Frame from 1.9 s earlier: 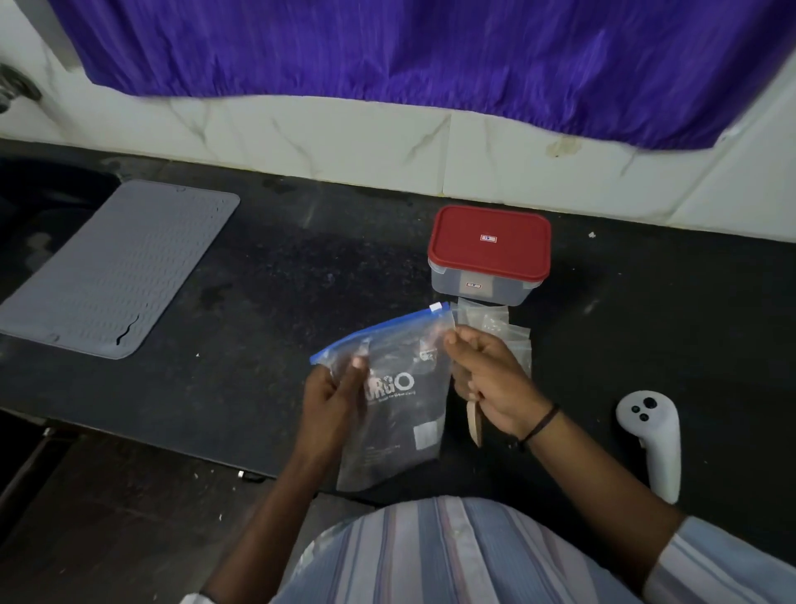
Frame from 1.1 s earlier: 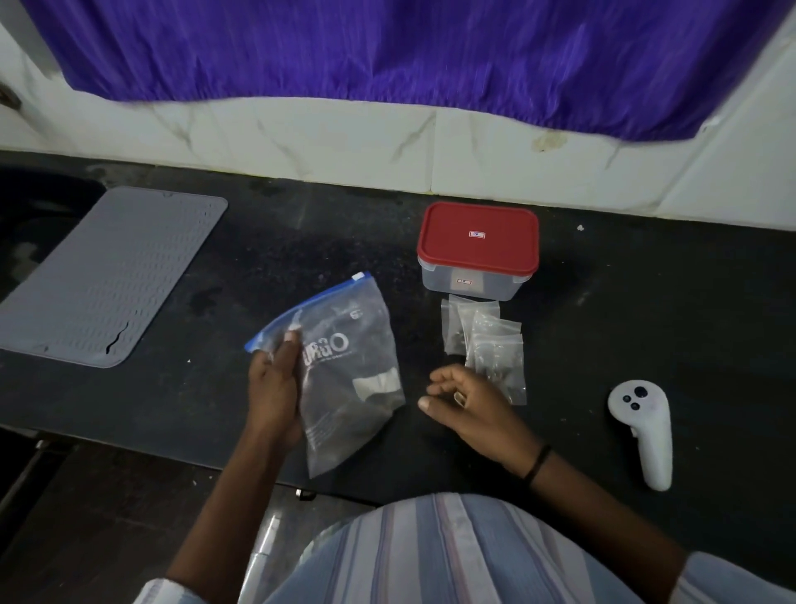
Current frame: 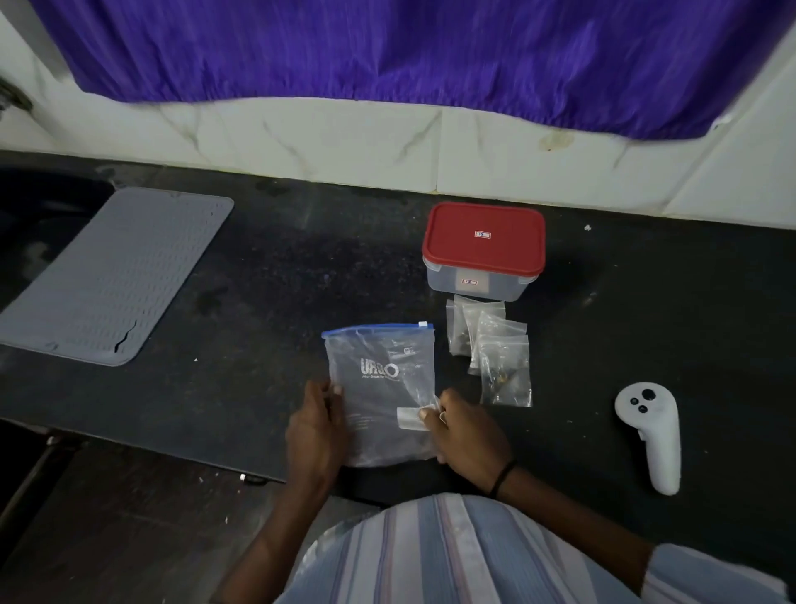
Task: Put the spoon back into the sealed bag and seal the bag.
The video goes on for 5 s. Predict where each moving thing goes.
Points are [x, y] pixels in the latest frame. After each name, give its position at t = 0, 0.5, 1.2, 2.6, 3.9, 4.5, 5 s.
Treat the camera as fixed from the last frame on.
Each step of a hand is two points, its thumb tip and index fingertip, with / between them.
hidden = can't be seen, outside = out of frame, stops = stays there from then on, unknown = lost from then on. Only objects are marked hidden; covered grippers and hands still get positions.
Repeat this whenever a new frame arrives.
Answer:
large clear zip bag with blue seal: [382, 392] [375, 399] [368, 390] [374, 386] [344, 395] [353, 392] [398, 382]
small wooden spoon: [442, 415] [442, 387] [391, 344] [404, 341] [416, 284] [436, 277] [475, 269]
left hand: [333, 388]/[332, 400] [339, 387]/[325, 371] [383, 377]/[373, 345] [378, 370]/[363, 330] [296, 321]/[297, 300] [404, 311]/[410, 306] [353, 304]/[350, 314]
right hand: [421, 406]/[438, 418] [426, 367]/[435, 387] [347, 385]/[368, 340] [368, 397]/[391, 342] [405, 326]/[400, 308] [401, 314]/[407, 310] [437, 301]/[441, 301]

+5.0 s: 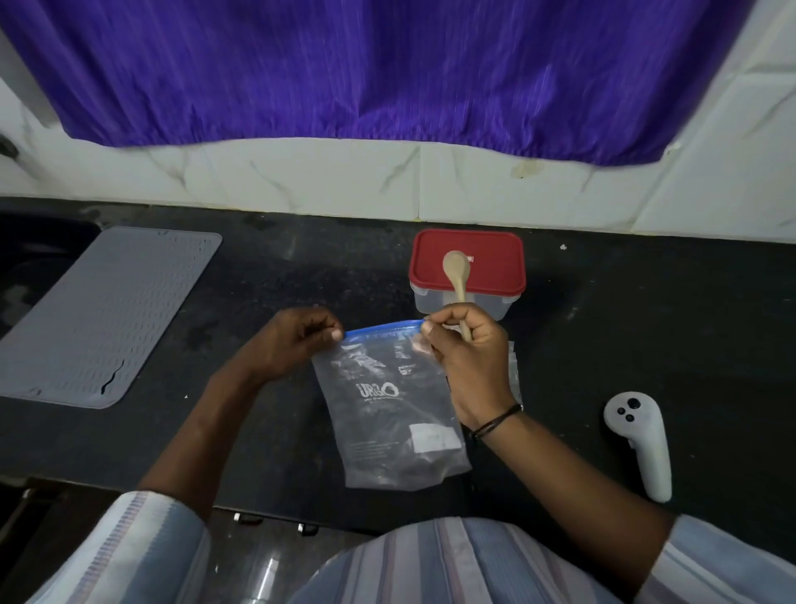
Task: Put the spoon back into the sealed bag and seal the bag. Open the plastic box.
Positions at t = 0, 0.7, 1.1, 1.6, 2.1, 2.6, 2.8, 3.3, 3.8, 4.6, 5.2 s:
large clear zip bag with blue seal: [393, 406] [356, 405] [353, 409] [357, 417] stops
small wooden spoon: [460, 293] [477, 331] [433, 306] [371, 381] [369, 381] [365, 391] [365, 396] [374, 404] stops
left hand: [346, 332]/[342, 342] [286, 329]/[291, 346] [309, 331]/[308, 344] [349, 402]/[351, 383] [355, 412]/[350, 381] [344, 411]/[331, 374] [345, 411]/[335, 374] [368, 355]/[364, 326] [400, 291]/[406, 277] [416, 286]/[423, 274] [416, 289]/[420, 283]
right hand: [426, 324]/[430, 324] [438, 362]/[443, 359] [423, 345]/[412, 337] [348, 458]/[369, 387] [388, 418]/[367, 392] [367, 411]/[363, 379] [384, 429]/[367, 424] [421, 334]/[414, 321] [436, 298]/[442, 267] [439, 296]/[446, 290] [436, 287]/[435, 287]

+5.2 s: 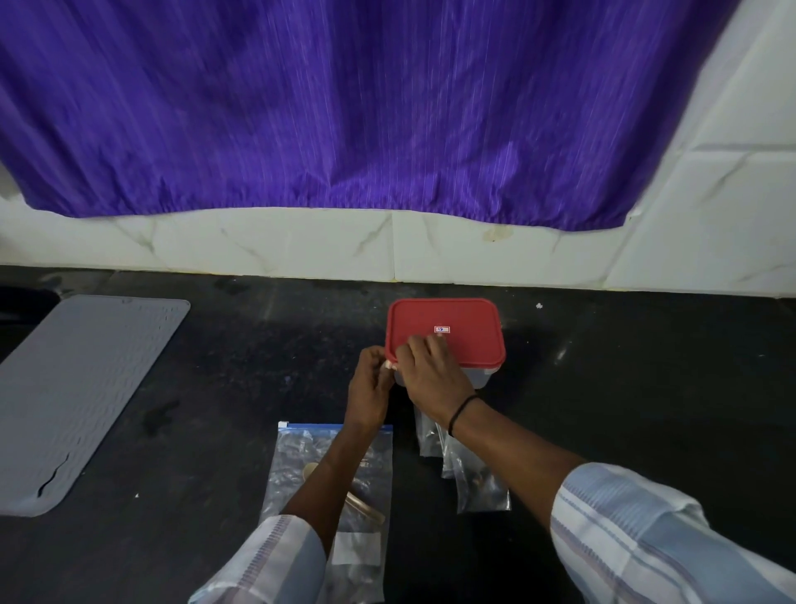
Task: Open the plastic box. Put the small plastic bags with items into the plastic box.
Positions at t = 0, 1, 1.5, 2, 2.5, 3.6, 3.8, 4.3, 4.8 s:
red plastic lid: [445, 333] [438, 334] [506, 282] [582, 364] [577, 378] [587, 379] stops
small clear bag with items: [480, 478] [480, 478] [480, 478] [480, 478] [480, 478] [523, 395] [497, 331] [452, 341] hidden
small clear bag with items: [456, 451] [456, 451] [456, 451] [456, 451] [456, 451] [442, 368] [423, 319] [421, 338] hidden
left hand: [390, 363]/[395, 357] [410, 363]/[390, 335] [421, 369]/[396, 332] [403, 379]/[385, 355] [429, 422]/[431, 413] [420, 357]/[416, 363] [399, 301]/[399, 302] [406, 319]/[405, 312] [413, 330]/[414, 326]
right hand: [412, 362]/[410, 361] [399, 353]/[399, 352] [526, 293]/[526, 279] [644, 385]/[644, 366] [604, 390]/[611, 388] [541, 372]/[544, 369] [519, 313]/[518, 303] [464, 329]/[452, 320] [445, 324]/[446, 323]

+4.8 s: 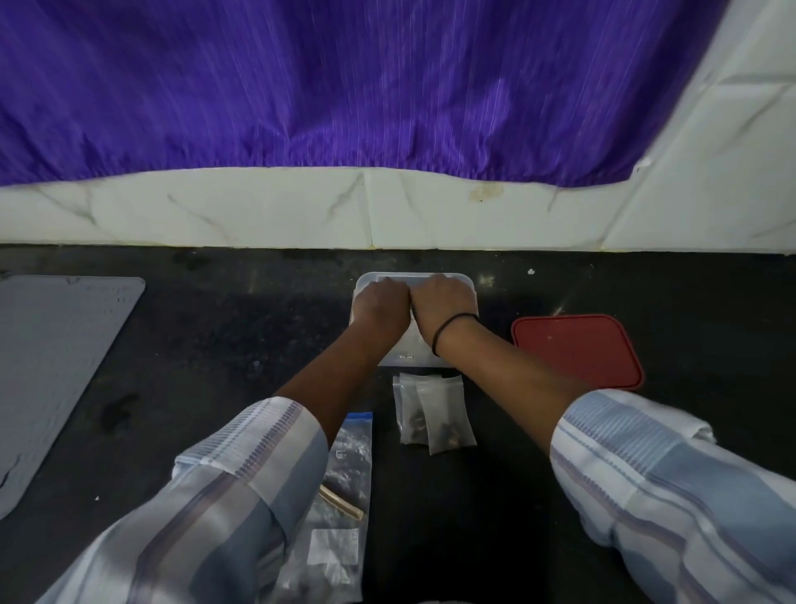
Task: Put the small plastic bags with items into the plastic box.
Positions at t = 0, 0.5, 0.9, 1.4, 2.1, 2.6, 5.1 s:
small clear bag with items: [445, 413] [445, 413] [445, 418] [454, 436] [422, 311] hidden hidden
small clear bag with items: [413, 410] [413, 410] [416, 408] [417, 405] [401, 314] hidden hidden
left hand: [392, 306]/[393, 300] [392, 321]/[393, 328] [413, 387]/[406, 393] [396, 396]/[398, 393] [384, 294]/[391, 278] [388, 308]/[389, 294] [391, 311]/[387, 311]
right hand: [426, 299]/[428, 297] [454, 339]/[452, 343] [451, 405]/[460, 391] [473, 407]/[471, 409] [452, 291]/[433, 289] [426, 290]/[428, 292] [409, 311]/[412, 310]

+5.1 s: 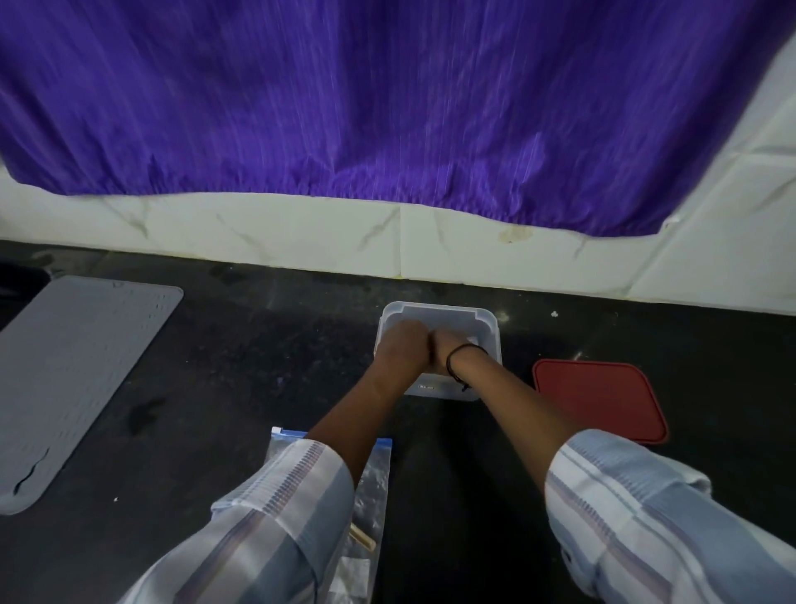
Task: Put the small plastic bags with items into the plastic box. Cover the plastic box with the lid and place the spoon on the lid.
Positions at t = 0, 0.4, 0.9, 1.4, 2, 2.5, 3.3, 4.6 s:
small wooden spoon: [353, 532] [353, 532] [353, 532] [353, 532] [353, 532] [353, 532] [353, 532] [321, 525]
red plastic lid: [599, 400] [599, 400] [594, 401] [632, 340] [442, 331] [437, 336] [437, 339] [437, 345]
left hand: [416, 341]/[411, 341] [474, 314]/[477, 317] [578, 406]/[562, 385] [547, 291]/[557, 308] [375, 331]/[384, 314] [379, 340]/[377, 326] [377, 340]/[373, 326] [295, 443]/[303, 442]
right hand: [433, 343]/[435, 341] [518, 326]/[510, 324] [643, 406]/[650, 406] [733, 348]/[695, 349] [495, 351]/[495, 320] [505, 362]/[487, 344] [494, 354]/[491, 328] [338, 527]/[338, 507]

